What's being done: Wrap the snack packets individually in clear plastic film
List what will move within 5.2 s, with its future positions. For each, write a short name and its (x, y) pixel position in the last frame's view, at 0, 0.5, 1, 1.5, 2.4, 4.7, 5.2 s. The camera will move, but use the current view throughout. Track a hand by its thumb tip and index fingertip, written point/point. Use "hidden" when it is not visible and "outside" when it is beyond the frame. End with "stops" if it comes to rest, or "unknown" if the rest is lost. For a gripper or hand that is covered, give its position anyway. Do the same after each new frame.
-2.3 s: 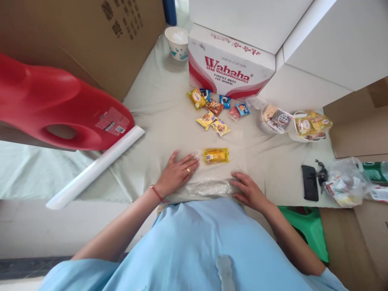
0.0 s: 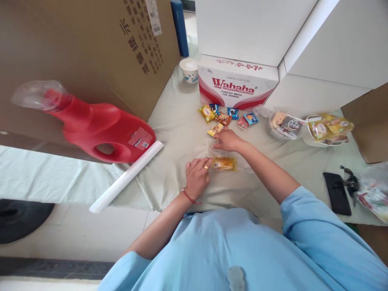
long yellow snack packet: (222, 163) (216, 166) (212, 164) (222, 163) (226, 163) (292, 117) (294, 118)
clear plastic film sheet: (222, 162) (219, 164) (223, 164) (221, 166) (229, 163) (292, 117) (294, 118)
left hand: (204, 169)/(213, 161) (212, 169)/(218, 165) (201, 165)/(205, 153) (192, 163)/(195, 160) (224, 174)/(229, 161) (189, 191)/(193, 186) (200, 182)/(202, 180)
right hand: (213, 147)/(215, 140) (215, 159)/(214, 159) (216, 170)/(209, 170) (218, 172)/(210, 172) (243, 163)/(245, 157) (294, 113)/(296, 115) (292, 121)/(291, 115)

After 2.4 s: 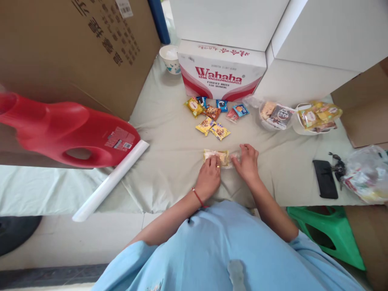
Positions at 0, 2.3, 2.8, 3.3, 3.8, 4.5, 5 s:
long yellow snack packet: (217, 158) (283, 106) (285, 108) (276, 110) (277, 106) stops
clear plastic film sheet: (221, 158) (283, 106) (285, 108) (276, 110) (277, 106) stops
clear plastic film sheet: (252, 103) (252, 103) (252, 103) (252, 103) (252, 103) (252, 103) (247, 95)
left hand: (216, 170)/(220, 157) (180, 189)/(185, 184) (190, 180)/(193, 178) (269, 124)/(266, 131) (271, 131)/(269, 131) (201, 173)/(201, 177) (180, 184)/(181, 187)
right hand: (235, 158)/(237, 151) (285, 102)/(287, 104) (283, 111)/(281, 104) (275, 111)/(276, 106) (277, 108)/(281, 101) (271, 107)/(275, 100) (252, 90)/(254, 94)

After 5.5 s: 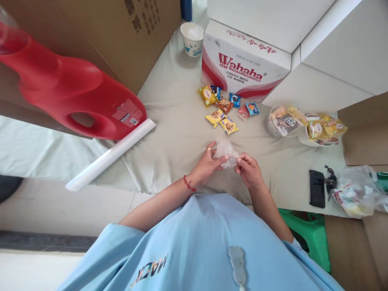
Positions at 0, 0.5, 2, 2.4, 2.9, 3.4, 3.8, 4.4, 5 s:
clear plastic film sheet: (226, 154) (247, 153) (194, 148) (201, 152) (209, 152) (218, 156) (214, 151) (218, 156) (213, 154)
left hand: (227, 155)/(219, 144) (218, 152)/(209, 132) (188, 151)/(191, 156) (189, 153)/(183, 152) (194, 150)/(185, 143) (213, 154)/(202, 145) (201, 147)/(196, 145) (208, 158)/(207, 151) (184, 150)/(180, 156)
right hand: (238, 157)/(241, 161) (265, 153)/(264, 157) (204, 167)/(206, 150) (233, 155)/(229, 152) (234, 169)/(232, 171) (231, 175)/(231, 178) (232, 178)/(232, 180) (221, 160)/(224, 146) (239, 153)/(240, 157)

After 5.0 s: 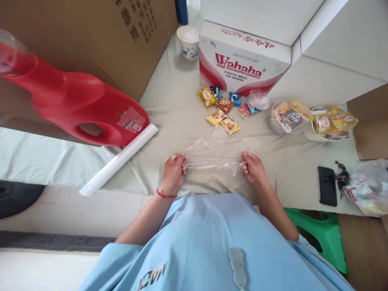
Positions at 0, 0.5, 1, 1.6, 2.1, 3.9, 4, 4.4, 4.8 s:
clear plastic film sheet: (215, 155) (216, 160) (220, 161) (230, 165) (228, 167) (219, 166) stops
yellow snack packet: (207, 96) (207, 96) (207, 96) (207, 96) (207, 96) (208, 96) (212, 97) (219, 152) (220, 153)
left hand: (186, 153)/(183, 159) (185, 158)/(184, 162) (200, 173)/(207, 172) (211, 167)/(214, 153) (211, 166)/(222, 161) (207, 171)/(205, 149) stops
right hand: (242, 153)/(243, 157) (248, 152)/(246, 154) (239, 152)/(237, 155) (256, 156)/(255, 159) (247, 150)/(247, 151) (216, 104)/(216, 100) (220, 108)/(219, 102) (222, 163)/(221, 160) (223, 157)/(214, 149)

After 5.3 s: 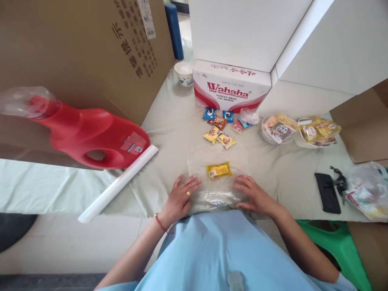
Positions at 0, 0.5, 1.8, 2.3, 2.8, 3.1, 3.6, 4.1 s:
clear plastic film sheet: (218, 179) (215, 167) (219, 163) (222, 162) (223, 164) (220, 162) (207, 157) (218, 162)
yellow snack packet: (219, 170) (219, 170) (216, 163) (219, 163) (219, 165) (220, 166) (209, 158) (217, 161)
left hand: (187, 198)/(203, 184) (194, 175)/(197, 179) (213, 166)/(215, 163) (215, 171)/(221, 161) (215, 160)/(219, 151) (216, 160)/(210, 142) (201, 151)/(195, 152) (218, 170)/(223, 165)
right hand: (236, 204)/(230, 187) (237, 163)/(235, 166) (216, 150)/(215, 145) (218, 152)/(219, 146) (220, 146)/(220, 147) (217, 150)/(213, 147) (212, 170)/(203, 166) (222, 178)/(216, 179)

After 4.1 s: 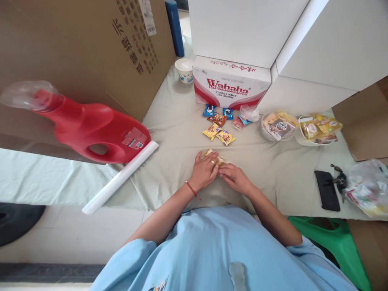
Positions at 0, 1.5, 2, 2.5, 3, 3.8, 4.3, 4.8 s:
clear plastic film sheet: (217, 158) (214, 156) (211, 178) (209, 181) (207, 180) (230, 179) (308, 120) (303, 122)
yellow snack packet: (216, 158) (214, 156) (212, 177) (209, 181) (208, 180) (229, 178) (308, 120) (303, 122)
clear plastic bowl of snacks: (278, 127) (278, 127) (278, 127) (287, 126) (298, 122) stops
left hand: (217, 166)/(222, 162) (194, 176)/(194, 171) (217, 177)/(213, 172) (213, 181)/(208, 177) (212, 180)/(207, 176) (237, 182)/(230, 174) (205, 181)/(201, 180) (205, 180)/(201, 182)
right hand: (221, 174)/(215, 175) (216, 154)/(214, 152) (245, 149)/(242, 144) (278, 135)/(274, 133) (294, 138)/(289, 137) (240, 179)/(235, 173) (300, 122)/(293, 120) (302, 121)/(299, 120)

